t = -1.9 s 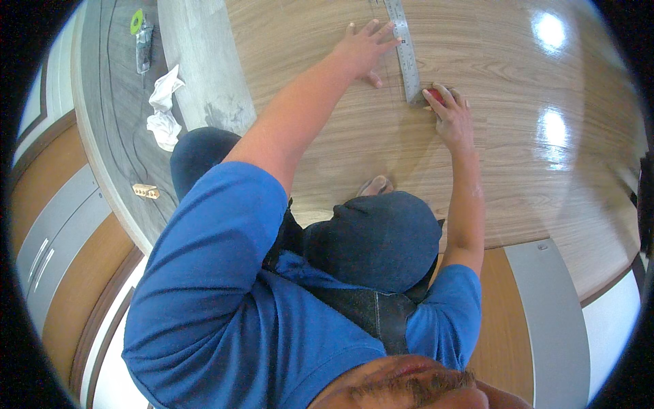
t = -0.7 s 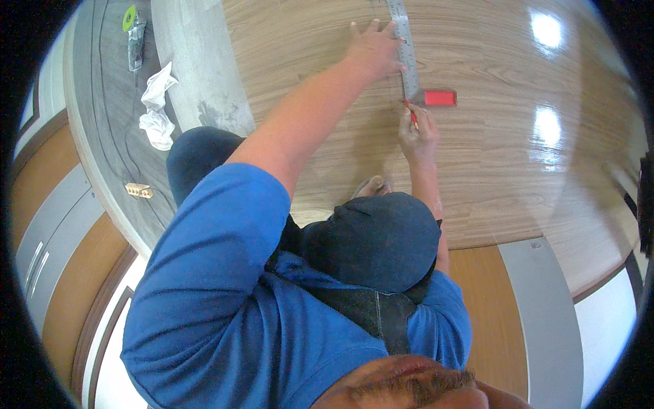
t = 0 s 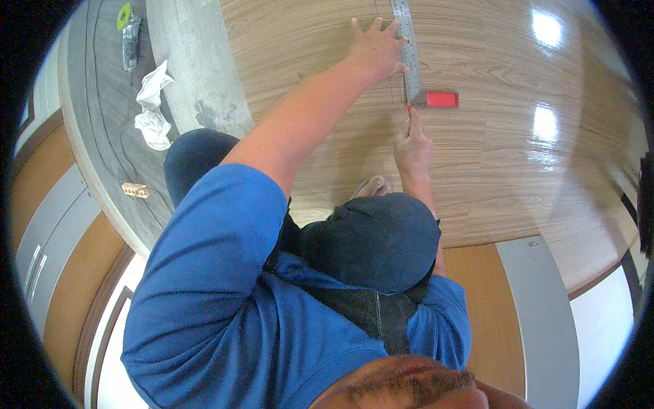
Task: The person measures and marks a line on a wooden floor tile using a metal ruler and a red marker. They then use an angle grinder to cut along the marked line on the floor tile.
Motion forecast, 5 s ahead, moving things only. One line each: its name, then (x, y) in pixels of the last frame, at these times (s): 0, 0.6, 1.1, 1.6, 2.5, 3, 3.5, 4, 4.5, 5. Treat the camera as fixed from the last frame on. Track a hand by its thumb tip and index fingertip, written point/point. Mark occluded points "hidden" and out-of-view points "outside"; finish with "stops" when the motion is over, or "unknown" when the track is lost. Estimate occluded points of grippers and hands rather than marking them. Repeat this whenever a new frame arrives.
metal square ruler with red handle: hidden hidden (411, 64) (410, 62) (413, 63) (411, 60) (393, 104) (303, 63) (271, 64) (269, 67)
red marking pencil: (410, 111) (409, 110) (407, 93) (407, 90) (412, 111) (417, 92) (399, 132) (365, 130) (362, 141) (361, 141)
right hand: (405, 123)/(412, 109) (403, 122)/(411, 106) (399, 108)/(407, 90) (399, 111)/(407, 88) (408, 123)/(418, 105) (410, 97)/(430, 95) (385, 131)/(382, 130) (361, 139)/(367, 132) (361, 146)/(364, 139) (358, 149)/(362, 139)

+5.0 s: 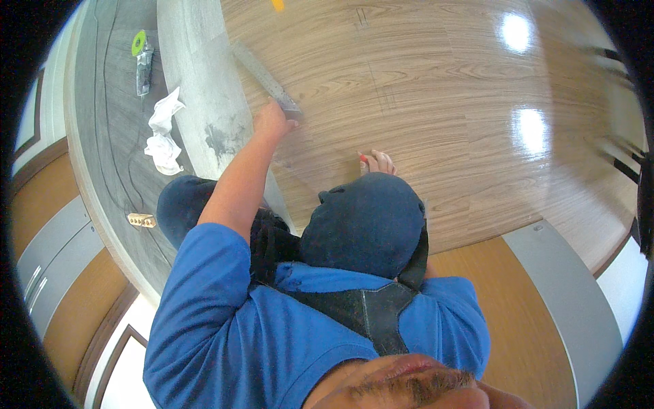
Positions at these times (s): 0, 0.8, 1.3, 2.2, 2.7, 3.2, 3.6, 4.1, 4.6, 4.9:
red marking pencil: (363, 158) (363, 158) (365, 159) (350, 98) (181, 90) (205, 118) (223, 132) (156, 159) (194, 150) (202, 153)
left hand: (294, 124)/(273, 106) (289, 122)/(272, 89) (285, 118)/(273, 86) (235, 141)/(229, 105) (207, 71)/(227, 72) (225, 121)/(231, 111) (235, 138)/(244, 128) (176, 157)/(177, 141) (207, 150)/(206, 142) (218, 148)/(209, 140)
right hand: (361, 166)/(364, 156) (362, 165)/(366, 157) (363, 166)/(367, 158) (349, 111)/(349, 99) (232, 102)/(231, 77) (252, 174)/(256, 154) (262, 167)/(268, 156) (239, 186)/(242, 175) (262, 157)/(263, 141) (262, 160)/(259, 146)

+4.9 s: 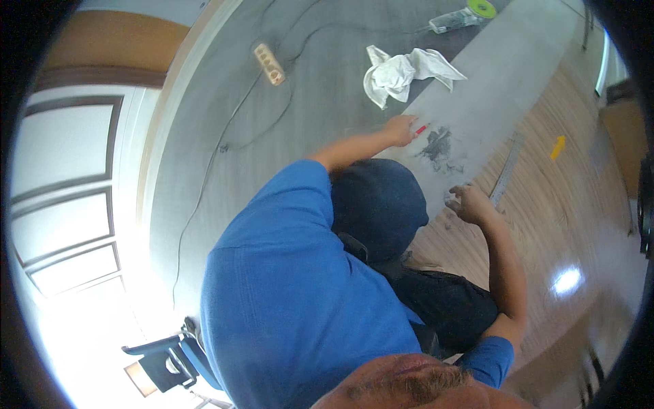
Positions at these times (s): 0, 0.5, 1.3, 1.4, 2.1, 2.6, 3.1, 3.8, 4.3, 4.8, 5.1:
black power plug with cord: (224, 149) (224, 149) (221, 137) (215, 142) (219, 122) (205, 87) (253, 65) (264, 65) (274, 65) (278, 73) (276, 71)
left hand: (418, 137)/(418, 122) (324, 161)/(321, 155) (240, 151)/(236, 150) (238, 152)/(236, 152) (231, 130)/(227, 136) (205, 98)/(208, 97) (263, 65)/(264, 67) (279, 65)/(274, 71) (287, 67)/(279, 72) (283, 72)/(274, 77) (302, 73)/(294, 76)
right hand: (451, 206)/(454, 193) (432, 184)/(434, 171) (433, 138)/(437, 128) (414, 133)/(419, 125) (408, 143)/(413, 134) (415, 141)/(417, 131) (409, 136)/(412, 126) (418, 138)/(422, 128) (422, 138)/(425, 128) (413, 140)/(421, 134) (424, 141)/(433, 139)

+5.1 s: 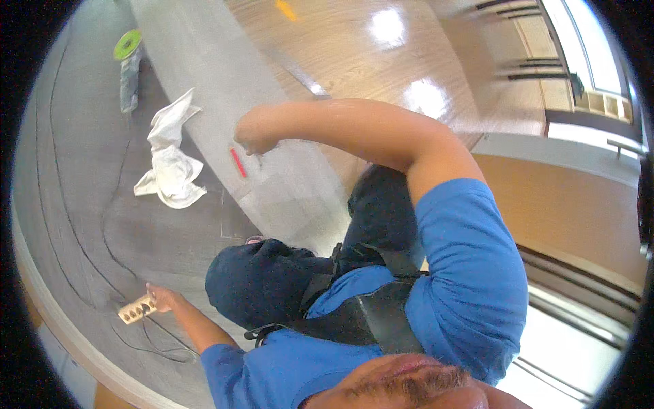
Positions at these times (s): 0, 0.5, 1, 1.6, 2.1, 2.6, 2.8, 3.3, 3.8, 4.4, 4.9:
left hand: (147, 279)/(150, 288) (131, 184)/(123, 182) (200, 172)/(191, 164) (225, 160)/(221, 149) (231, 160)/(218, 157) (234, 156)/(221, 148) (230, 157)/(219, 148) (234, 155)/(222, 146) (235, 154)/(221, 143) (221, 159)/(210, 147) (220, 147)/(203, 140)
right hand: (256, 154)/(254, 144) (235, 161)/(230, 158) (238, 171)/(229, 170) (270, 138)/(262, 136) (270, 141)/(263, 137) (270, 136)/(259, 133) (269, 136)/(253, 134) (270, 137)/(260, 133) (272, 135)/(260, 130) (265, 133)/(250, 132) (263, 123)/(258, 121)

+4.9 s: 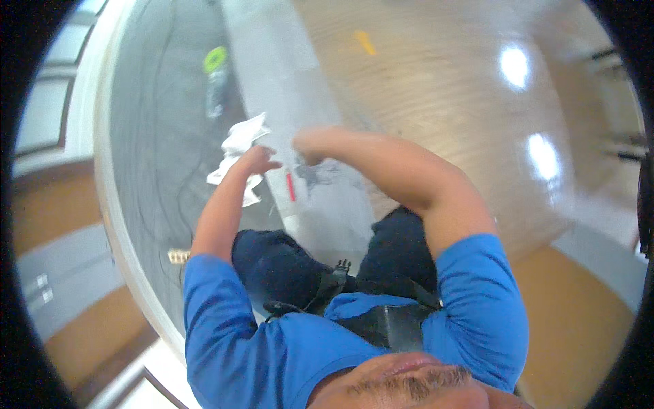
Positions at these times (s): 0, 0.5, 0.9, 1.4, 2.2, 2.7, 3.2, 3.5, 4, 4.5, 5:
angle grinder with green disc: (216, 87) (216, 87) (224, 80) (229, 83) (418, 109) (471, 141) (515, 163) (493, 162) stops
left hand: (282, 166)/(274, 154) (244, 116)/(225, 112) (235, 98)/(211, 97) (241, 87)/(241, 90) (410, 158)/(396, 143) (465, 183)/(451, 166) (500, 207)/(493, 180) (482, 206)/(473, 184) (485, 211)/(479, 197) (484, 215)/(476, 200) (487, 211)/(481, 197)
right hand: (314, 159)/(312, 155) (347, 159)/(339, 134) (347, 174)/(336, 138) (343, 176)/(335, 140) (397, 108)/(388, 107) (455, 138)/(449, 137) (504, 162)/(503, 160) (498, 161)/(490, 157) (508, 168)/(487, 154) stops

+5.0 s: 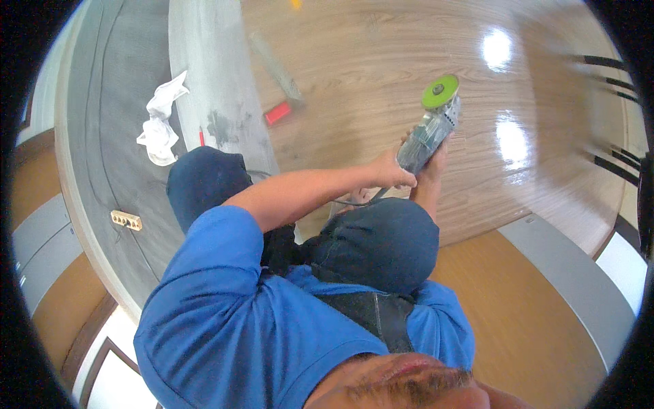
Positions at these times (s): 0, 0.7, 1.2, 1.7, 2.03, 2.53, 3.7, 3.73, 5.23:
angle grinder with green disc: (429, 131) (431, 122) (429, 119) (428, 120) stops
left hand: (414, 183)/(411, 165) (418, 179)/(398, 157) (384, 193)/(383, 161) (365, 204)/(365, 188) stops
right hand: (452, 134)/(422, 122) (415, 124)/(428, 119) (415, 126)/(435, 115) (414, 128)/(432, 118) (412, 127)/(428, 117) stops

